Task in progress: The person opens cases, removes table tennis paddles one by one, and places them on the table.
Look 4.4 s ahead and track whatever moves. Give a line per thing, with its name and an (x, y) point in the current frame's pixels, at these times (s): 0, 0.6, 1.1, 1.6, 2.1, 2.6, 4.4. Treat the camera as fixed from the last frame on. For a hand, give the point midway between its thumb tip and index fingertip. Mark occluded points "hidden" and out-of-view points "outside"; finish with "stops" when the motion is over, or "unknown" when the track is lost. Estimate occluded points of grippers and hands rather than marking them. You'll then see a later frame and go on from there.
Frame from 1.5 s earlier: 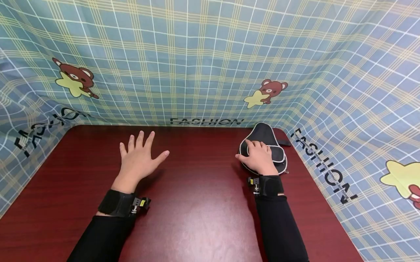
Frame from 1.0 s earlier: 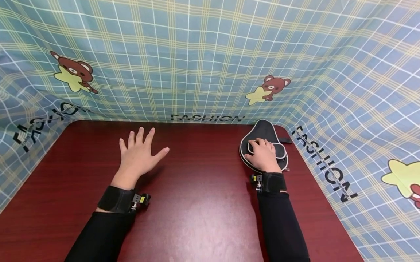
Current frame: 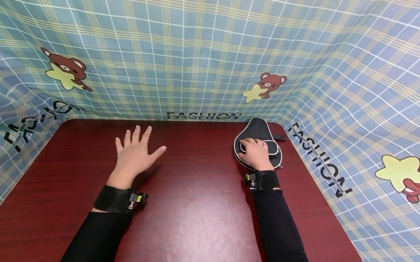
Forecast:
black table tennis paddle case with white piping: (258, 144) (251, 144) (246, 145) (241, 145) (234, 146) (227, 147) (207, 153)
right hand: (240, 148) (233, 148) (229, 150) (222, 151) (215, 153) (209, 156) (191, 169)

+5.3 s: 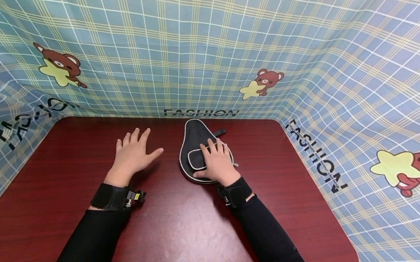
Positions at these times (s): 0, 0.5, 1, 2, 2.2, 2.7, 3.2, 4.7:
black table tennis paddle case with white piping: (204, 151) (204, 151) (202, 152) (196, 154) (196, 153) (196, 153) (193, 156) (192, 158)

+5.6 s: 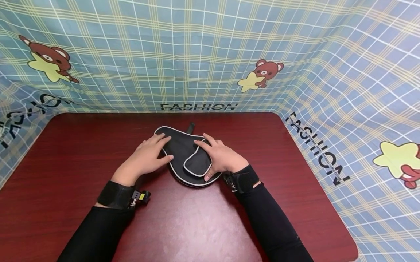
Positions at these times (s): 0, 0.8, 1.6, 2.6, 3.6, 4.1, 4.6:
left hand: (171, 148) (176, 154) (174, 156) (172, 159) (171, 163) stops
right hand: (199, 161) (200, 161) (202, 157) (205, 154) (208, 151) stops

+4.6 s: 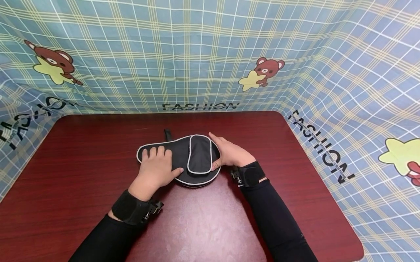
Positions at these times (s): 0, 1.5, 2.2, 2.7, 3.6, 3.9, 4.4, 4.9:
left hand: (174, 162) (181, 161) stops
right hand: (209, 151) (211, 140) (212, 141) (213, 142) (217, 145) (218, 146) stops

